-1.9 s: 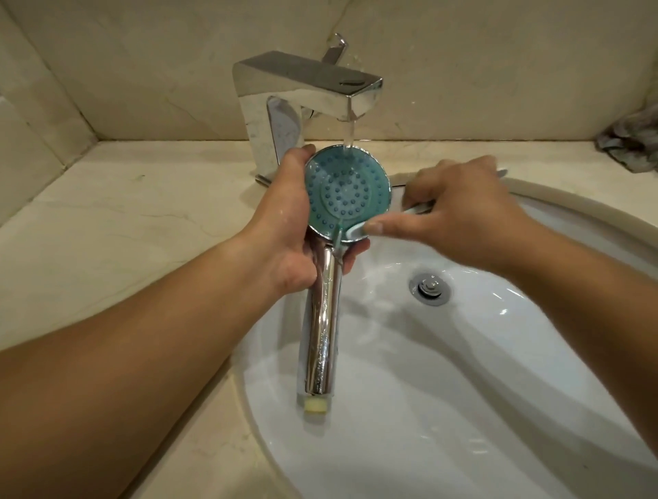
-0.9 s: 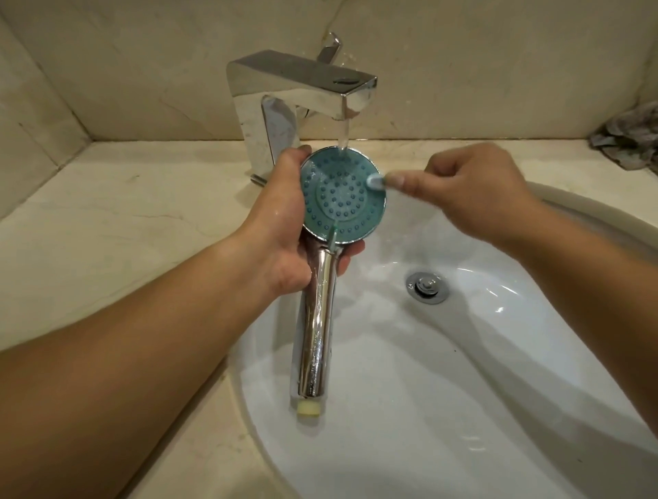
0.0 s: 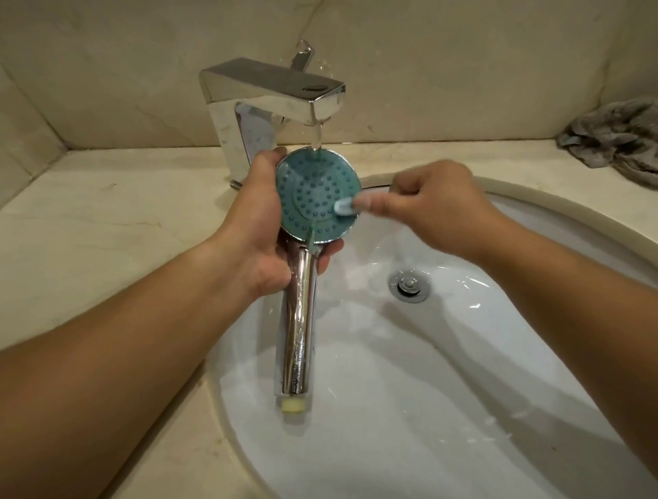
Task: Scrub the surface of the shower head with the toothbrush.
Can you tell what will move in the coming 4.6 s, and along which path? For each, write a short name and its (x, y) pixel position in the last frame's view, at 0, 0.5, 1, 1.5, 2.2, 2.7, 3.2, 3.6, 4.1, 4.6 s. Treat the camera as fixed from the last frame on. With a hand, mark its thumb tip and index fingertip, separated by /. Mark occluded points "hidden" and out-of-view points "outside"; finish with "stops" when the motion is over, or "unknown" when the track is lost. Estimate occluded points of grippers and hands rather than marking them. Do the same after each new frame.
white and teal toothbrush: (352, 206) (356, 213) (322, 171) (318, 173) (383, 198) (375, 202) (382, 191) (381, 178) (390, 173) (338, 168)
left hand: (289, 153)/(335, 195) (292, 152)/(337, 194) (299, 157)/(342, 201) (292, 159)/(345, 190) (302, 160)/(349, 194) (301, 159)/(346, 191) (300, 157)/(345, 190) (303, 158)/(344, 191) stops
right hand: (353, 197)/(407, 221) (359, 213)/(410, 228) (327, 161)/(379, 194) (322, 164)/(367, 204) (326, 219)/(364, 217) (318, 226)/(357, 209) (325, 209)/(371, 198) (324, 182)/(365, 189) (329, 169)/(372, 188) (336, 158)/(381, 187)

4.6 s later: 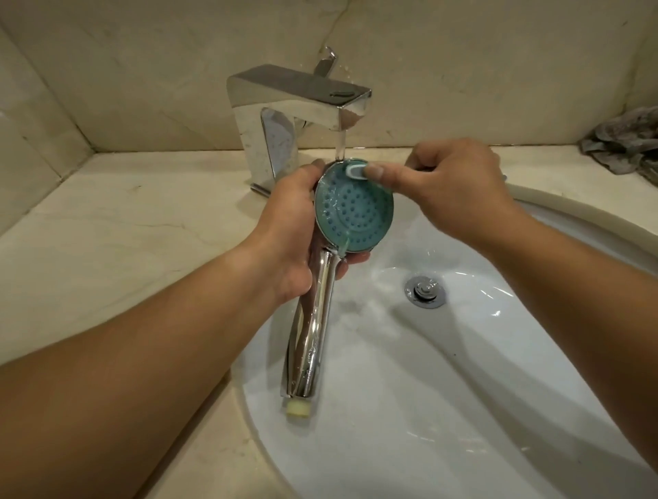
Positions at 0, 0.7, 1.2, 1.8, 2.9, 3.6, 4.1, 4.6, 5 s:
white and teal toothbrush: (361, 172) (425, 201) (414, 207) (441, 193) (377, 173) (391, 205) (408, 188) (417, 174) (403, 178)
left hand: (327, 165)/(367, 199) (309, 163)/(356, 189) (316, 167)/(365, 194) (315, 168)/(357, 191) (319, 169)/(362, 196) (322, 162)/(364, 194) stops
right hand: (361, 163)/(402, 191) (384, 220)/(419, 216) (369, 229)/(404, 220) (388, 201)/(424, 202) (379, 163)/(430, 194) (330, 219)/(371, 210) (344, 208)/(386, 193) (352, 185)/(392, 179) (343, 183)/(389, 189)

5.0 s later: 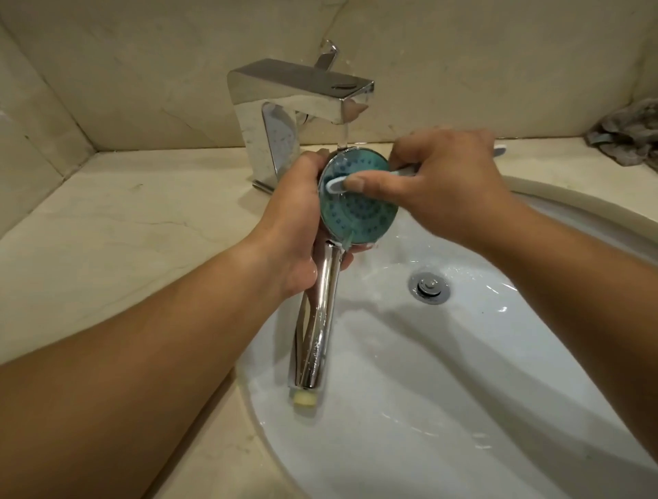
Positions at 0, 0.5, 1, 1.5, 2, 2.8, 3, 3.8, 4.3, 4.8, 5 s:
chrome shower head with teal face: (329, 252) (327, 250) (329, 248) (327, 249) (327, 249) (328, 247) (329, 247) (331, 243) (331, 245) (328, 243) (328, 238)
white and teal toothbrush: (407, 171) (392, 179) (376, 168) (348, 206) (401, 195) (348, 173) (403, 200) (369, 167) (359, 157) (357, 159) (359, 171)
left hand: (328, 157)/(369, 187) (319, 157)/(365, 186) (318, 157)/(364, 185) (317, 155)/(364, 185) (313, 152)/(363, 183) (314, 151)/(361, 184) (313, 152)/(363, 183) (309, 151)/(360, 179) (315, 151)/(361, 182) (309, 150)/(359, 180) (304, 148)/(355, 175)
right hand: (346, 177)/(392, 184) (393, 171)/(444, 191) (377, 159)/(436, 197) (351, 193)/(403, 218) (343, 179)/(390, 210) (353, 162)/(405, 204) (348, 178)/(387, 213) (369, 163)/(415, 208) (360, 150)/(410, 200) (355, 152)/(407, 204) (362, 166)/(409, 213)

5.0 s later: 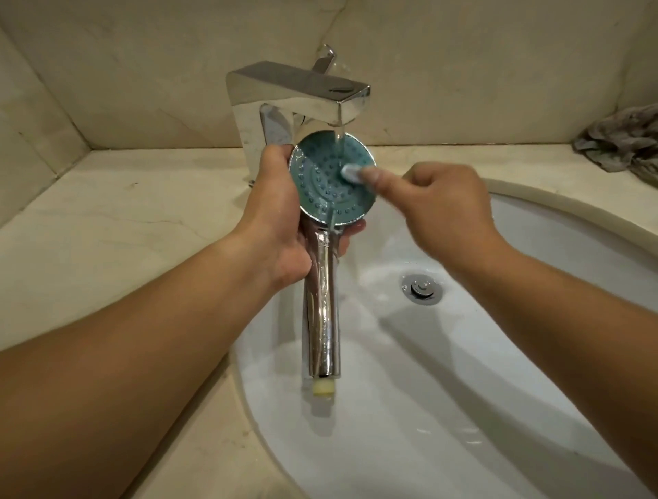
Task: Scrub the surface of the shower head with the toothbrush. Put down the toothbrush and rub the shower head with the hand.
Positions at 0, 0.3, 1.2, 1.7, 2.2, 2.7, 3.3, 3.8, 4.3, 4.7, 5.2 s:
chrome shower head with teal face: (323, 238) (324, 242) (334, 244) (341, 249) (339, 236) (335, 237) (335, 239) (344, 238) (344, 245) (339, 239) (349, 248)
white and teal toothbrush: (355, 173) (370, 156) (511, 344) hidden hidden hidden hidden hidden hidden hidden hidden
left hand: (300, 149)/(350, 176) (308, 150)/(354, 178) (302, 134)/(349, 174) (304, 140)/(356, 172) (317, 158)/(360, 163) (303, 160)/(347, 163) (303, 161)/(347, 159) (307, 160)/(345, 161) (324, 163)/(368, 164) (306, 163)/(350, 159) (320, 166)/(369, 164)
right hand: (358, 168)/(403, 214) (373, 142)/(420, 196) (477, 316)/(496, 314) (345, 174)/(357, 173) (320, 185)/(362, 162) (338, 193)/(355, 162) (356, 164)/(354, 163) (316, 166)/(360, 150) (338, 134)/(362, 159) (315, 212)/(359, 149) (339, 140)/(366, 166)

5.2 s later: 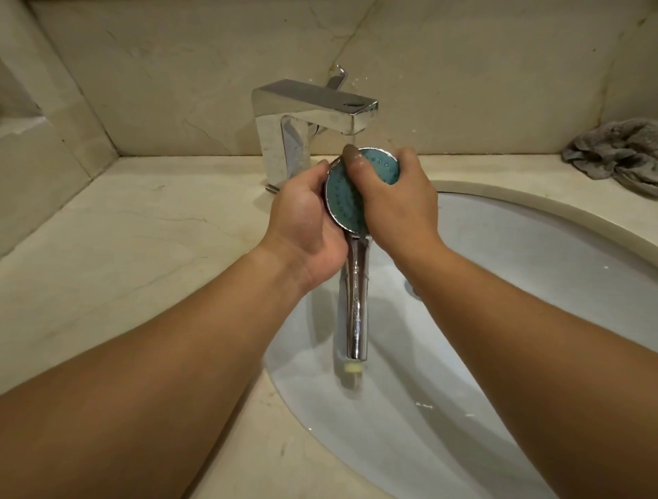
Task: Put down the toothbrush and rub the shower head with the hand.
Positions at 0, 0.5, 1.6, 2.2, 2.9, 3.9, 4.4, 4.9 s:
chrome shower head with teal face: (358, 244) (348, 234) (369, 233) (367, 234) (349, 220) (350, 220) (418, 255) (375, 286)
left hand: (333, 170)/(377, 169) (316, 158)/(347, 158) (369, 172)/(335, 148) (388, 184)/(382, 176) (301, 157)/(352, 159) (316, 152)/(345, 160) (411, 200)/(406, 230) (372, 194)/(339, 179)
right hand: (351, 147)/(374, 171) (362, 204)/(362, 154) (388, 149)/(389, 153) (375, 171)/(367, 172) (364, 164)/(366, 164) (387, 167)/(357, 207) (376, 251)/(370, 263) (360, 245)/(366, 214)

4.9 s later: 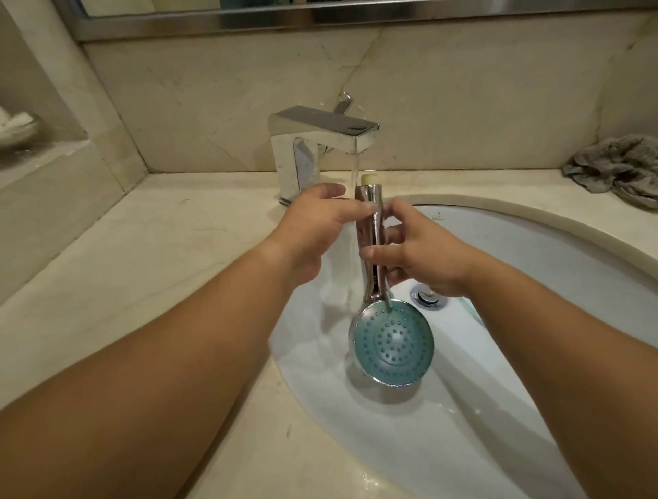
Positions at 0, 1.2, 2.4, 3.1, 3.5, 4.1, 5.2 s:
chrome shower head with teal face: (378, 292) (363, 273) stops
left hand: (375, 207)/(346, 193) (367, 199)/(368, 171) (366, 193)/(369, 163) (367, 193)/(369, 164) (368, 194)/(369, 165) (368, 194)/(367, 166) (357, 191)/(365, 167)
right hand: (364, 254)/(370, 225) (347, 247)/(359, 208) (350, 239)/(353, 213) (352, 240)/(355, 212) (352, 240)/(355, 213) (351, 238)/(356, 210) (360, 304)/(360, 266)

